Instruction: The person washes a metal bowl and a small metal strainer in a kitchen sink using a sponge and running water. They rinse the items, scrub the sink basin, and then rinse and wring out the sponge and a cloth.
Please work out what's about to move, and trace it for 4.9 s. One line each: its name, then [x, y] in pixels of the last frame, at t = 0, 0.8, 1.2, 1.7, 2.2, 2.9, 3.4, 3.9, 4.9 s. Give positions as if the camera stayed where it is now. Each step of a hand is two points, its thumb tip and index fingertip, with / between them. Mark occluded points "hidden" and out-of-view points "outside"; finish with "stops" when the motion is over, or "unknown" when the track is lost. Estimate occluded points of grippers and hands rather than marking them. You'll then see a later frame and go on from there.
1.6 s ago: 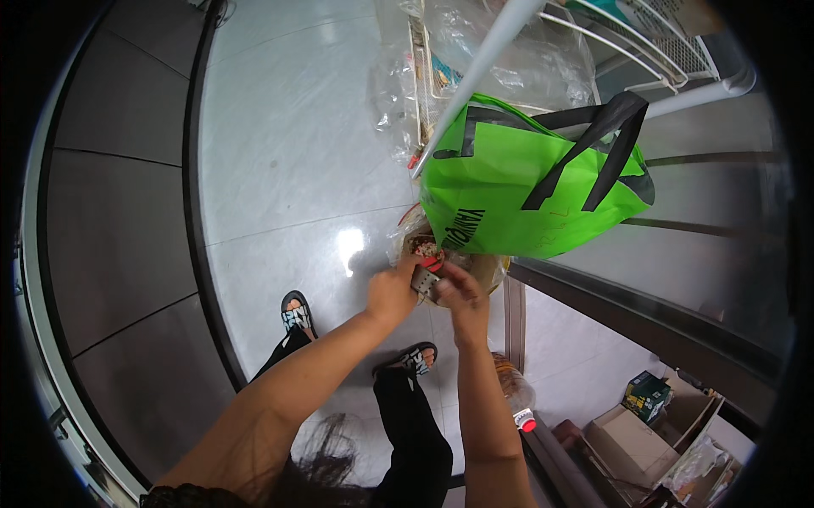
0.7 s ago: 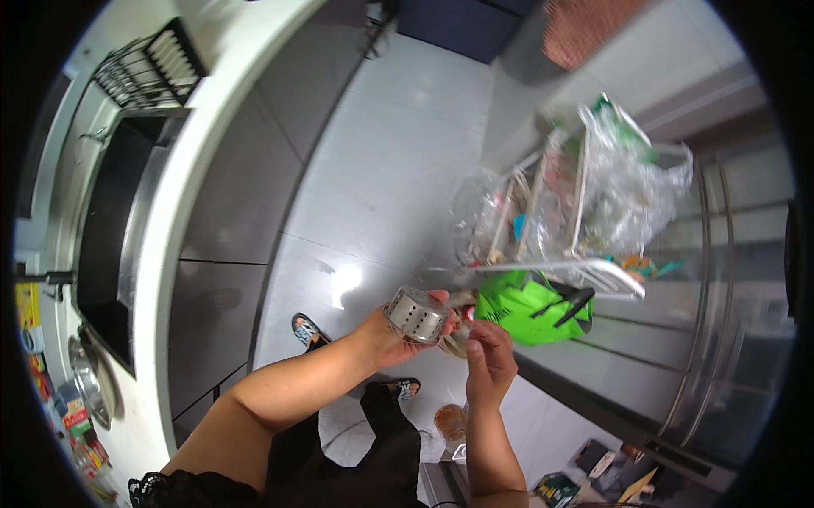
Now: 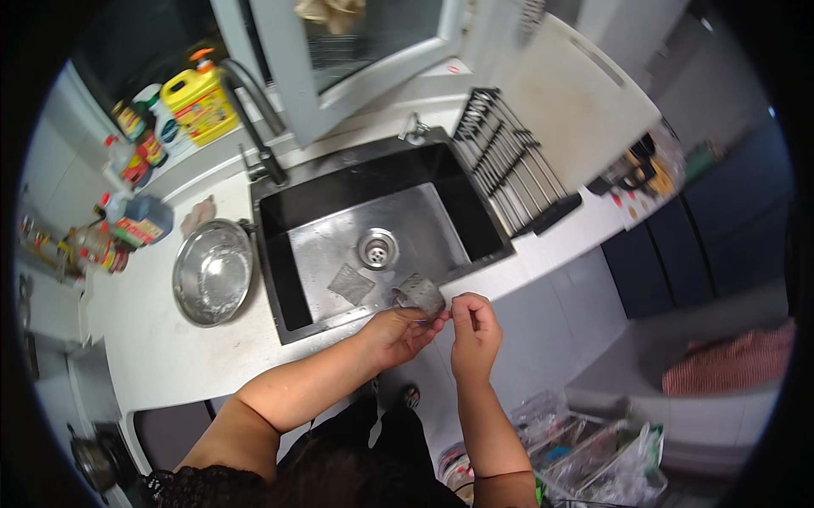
small perforated metal strainer: [418, 297] [341, 233] [325, 198] [325, 206] [347, 232] [355, 231] [385, 260] stops
left hand: [428, 311]/[439, 304] [347, 244]/[345, 252] [279, 181]/[279, 187] [250, 154]/[250, 154] [354, 234]/[359, 240] [358, 242]/[364, 244] [349, 265]/[352, 268] [352, 270]/[354, 271] [336, 272]/[339, 272]
right hand: [455, 305]/[453, 302] [357, 234]/[355, 228] [339, 212]/[338, 212] [338, 220]/[339, 218] [354, 242]/[367, 231] [368, 241]/[371, 236] [397, 278]/[407, 271] [400, 267]/[405, 270] [362, 291]/[357, 288]

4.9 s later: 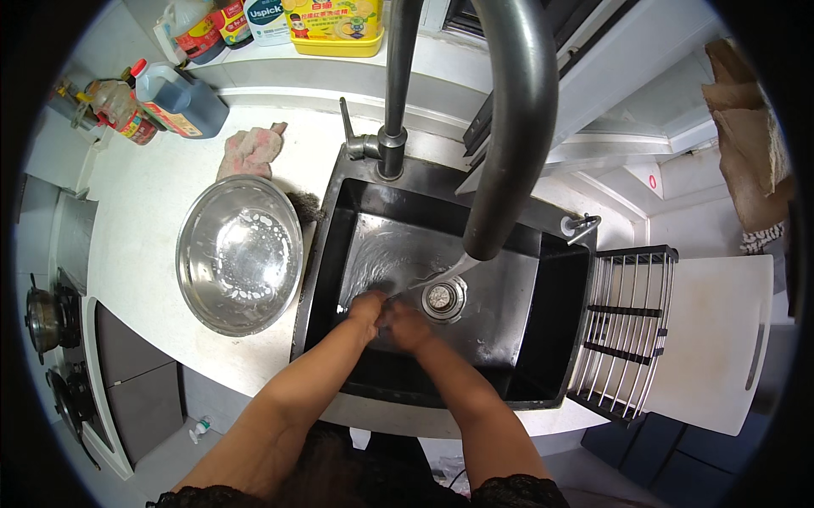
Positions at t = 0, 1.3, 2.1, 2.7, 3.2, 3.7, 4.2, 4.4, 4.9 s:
thin grey scouring cloth: [387, 314] [400, 286] [426, 277] [398, 303] [452, 374] [417, 279] [412, 296] [418, 300] [410, 296]
left hand: [384, 294]/[385, 293] [380, 264]/[383, 261] [393, 285]/[389, 283] [379, 340]/[371, 325] [361, 369]/[349, 368] [381, 323]/[376, 304] [410, 264]/[409, 262] [415, 278]/[425, 277] [405, 275]/[404, 275]
right hand: [397, 322]/[393, 313] [402, 304]/[402, 294] [432, 278]/[433, 273] [402, 299]/[393, 297] [441, 379]/[438, 375] [442, 266]/[420, 262] [421, 277]/[414, 270] [425, 277]/[425, 268] [426, 286]/[420, 285]

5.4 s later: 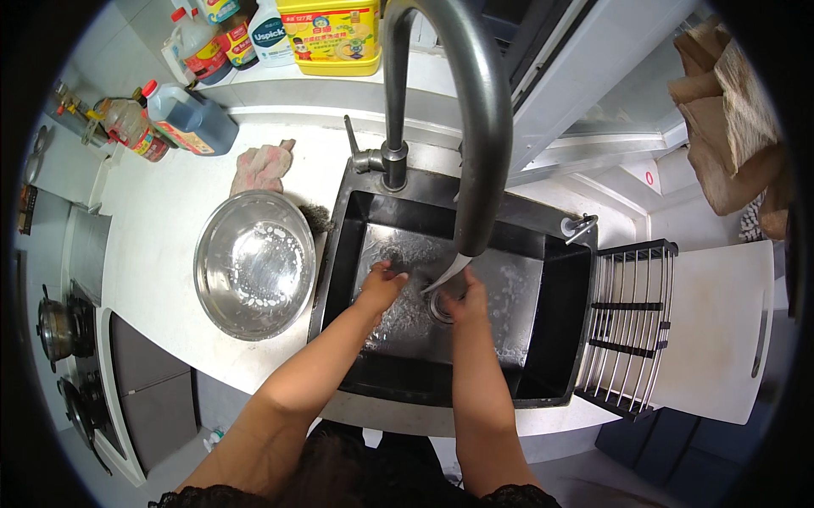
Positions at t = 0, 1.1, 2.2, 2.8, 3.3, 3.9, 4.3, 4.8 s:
large stainless steel bowl: [254, 265] [254, 265] [254, 265] [289, 277] [453, 286] [435, 281] [462, 317] [490, 279]
thin grey scouring cloth: [454, 287] [414, 280] [385, 321] [415, 301] [499, 347] [469, 350] [513, 370] [527, 298]
left hand: [403, 274]/[392, 265] [369, 110]/[361, 108] [348, 319]/[355, 316] [307, 344]/[315, 335] [371, 201]/[365, 163] [368, 172]/[368, 142] [419, 293]/[410, 286] [434, 235]/[422, 239]
right hand: [466, 267]/[459, 263] [432, 273]/[426, 268] [392, 315]/[388, 308] [424, 279]/[420, 278] [495, 322]/[500, 318] [483, 320]/[487, 320] [521, 337]/[529, 336] [520, 310]/[518, 311]

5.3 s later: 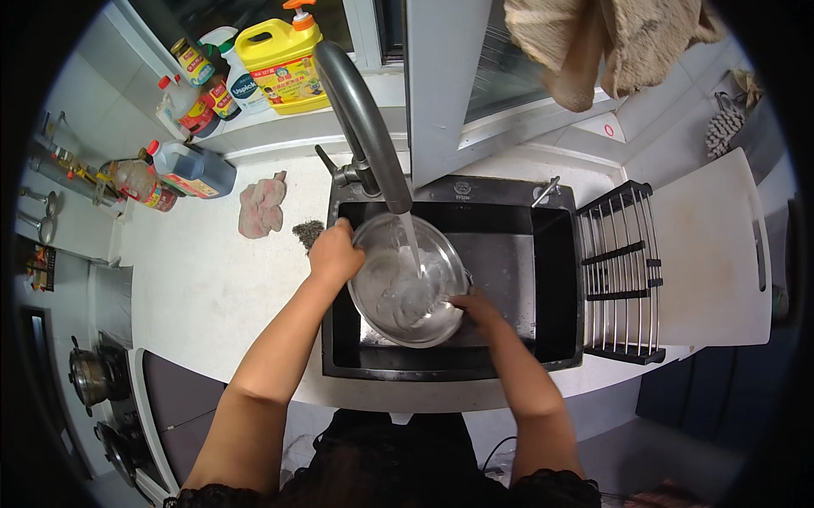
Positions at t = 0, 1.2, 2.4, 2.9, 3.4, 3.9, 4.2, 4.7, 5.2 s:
large stainless steel bowl: [407, 279] [483, 294] [416, 290] [418, 280] [420, 272] [420, 283] [417, 279] [419, 288] [441, 269]
thin grey scouring cloth: [460, 302] [497, 343] [444, 253] hidden hidden hidden hidden [477, 308] [372, 284]
left hand: [352, 249]/[347, 244] [461, 312]/[455, 267] [379, 286]/[389, 305] [389, 275]/[394, 303] [378, 241]/[400, 253] [368, 259]/[387, 249] [358, 265]/[377, 266] [429, 336]/[416, 331] [400, 293]/[383, 282]
right hand: [450, 298]/[450, 295] [504, 316]/[502, 317] [443, 244]/[441, 249] [425, 262]/[427, 249] [443, 275]/[454, 261] [418, 292]/[418, 273] [475, 274]/[468, 274] [473, 276]/[473, 284] [485, 298]/[493, 289]

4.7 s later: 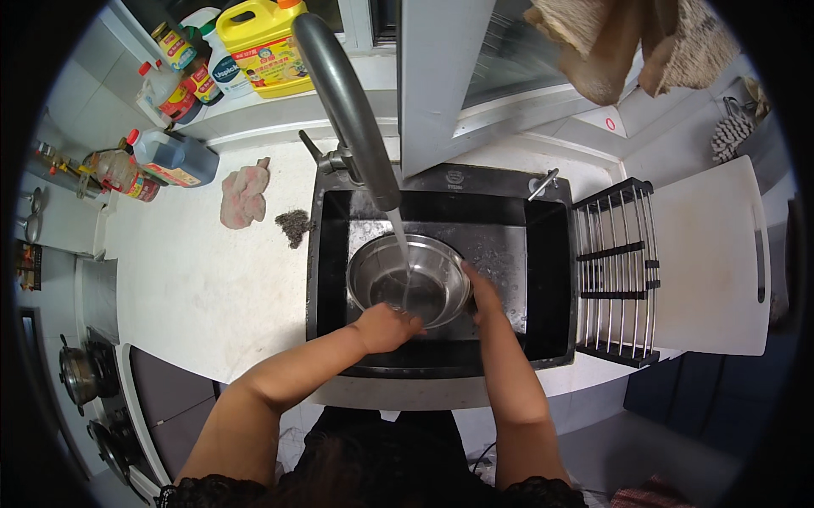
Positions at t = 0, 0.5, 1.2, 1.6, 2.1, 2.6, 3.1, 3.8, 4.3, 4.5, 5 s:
large stainless steel bowl: [408, 282] [432, 262] [422, 277] [434, 289] [456, 277] [421, 284] [423, 282] [423, 280] [427, 287] stops
thin grey scouring cloth: [468, 302] [359, 276] [419, 282] [429, 269] [548, 218] [477, 228] [444, 266] [503, 220] [431, 271] [501, 235] [538, 307]
left hand: [419, 333]/[404, 327] [388, 287]/[370, 273] [394, 313]/[400, 311] [405, 322]/[411, 322] [430, 313]/[434, 312] [401, 322]/[404, 322] [404, 320]/[408, 320] [402, 318]/[407, 317] [405, 322]/[407, 321] stops
right hand: [464, 269]/[464, 277] [477, 292]/[484, 283] [436, 287]/[440, 270] [431, 290]/[426, 278] [535, 231]/[541, 224] [473, 237]/[479, 224] [456, 265]/[451, 256] [488, 235]/[491, 228] [441, 278]/[435, 274] [508, 248]/[508, 247] [539, 326]/[541, 325]

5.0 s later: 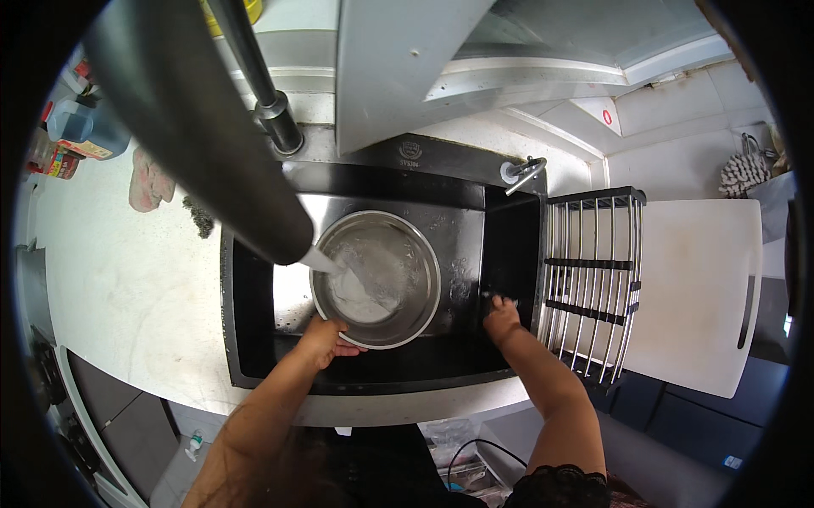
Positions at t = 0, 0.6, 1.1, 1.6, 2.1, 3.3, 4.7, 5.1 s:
large stainless steel bowl: [375, 279] [373, 287] [383, 281] [366, 291] [372, 290] [358, 289] [348, 291] [328, 303]
thin grey scouring cloth: [491, 302] [379, 271] [518, 211] [487, 350] [370, 275] [395, 366] [323, 306] hidden
grey faucet lever handle: [224, 105] [224, 105] [224, 105] [224, 105] [224, 105] [224, 105] [224, 105] [234, 87]
left hand: [345, 324]/[347, 319] [342, 331]/[346, 324] [351, 327]/[351, 318] [336, 336]/[337, 325] [340, 335]/[344, 328] [325, 334]/[324, 324] [317, 341]/[327, 332] [311, 344]/[323, 327]
right hand: [492, 324]/[493, 321] [400, 287]/[388, 277] [514, 235]/[517, 230] [490, 349]/[489, 346] [391, 294]/[376, 275] [428, 383]/[404, 368] [321, 298]/[316, 277] [236, 136]/[239, 104]

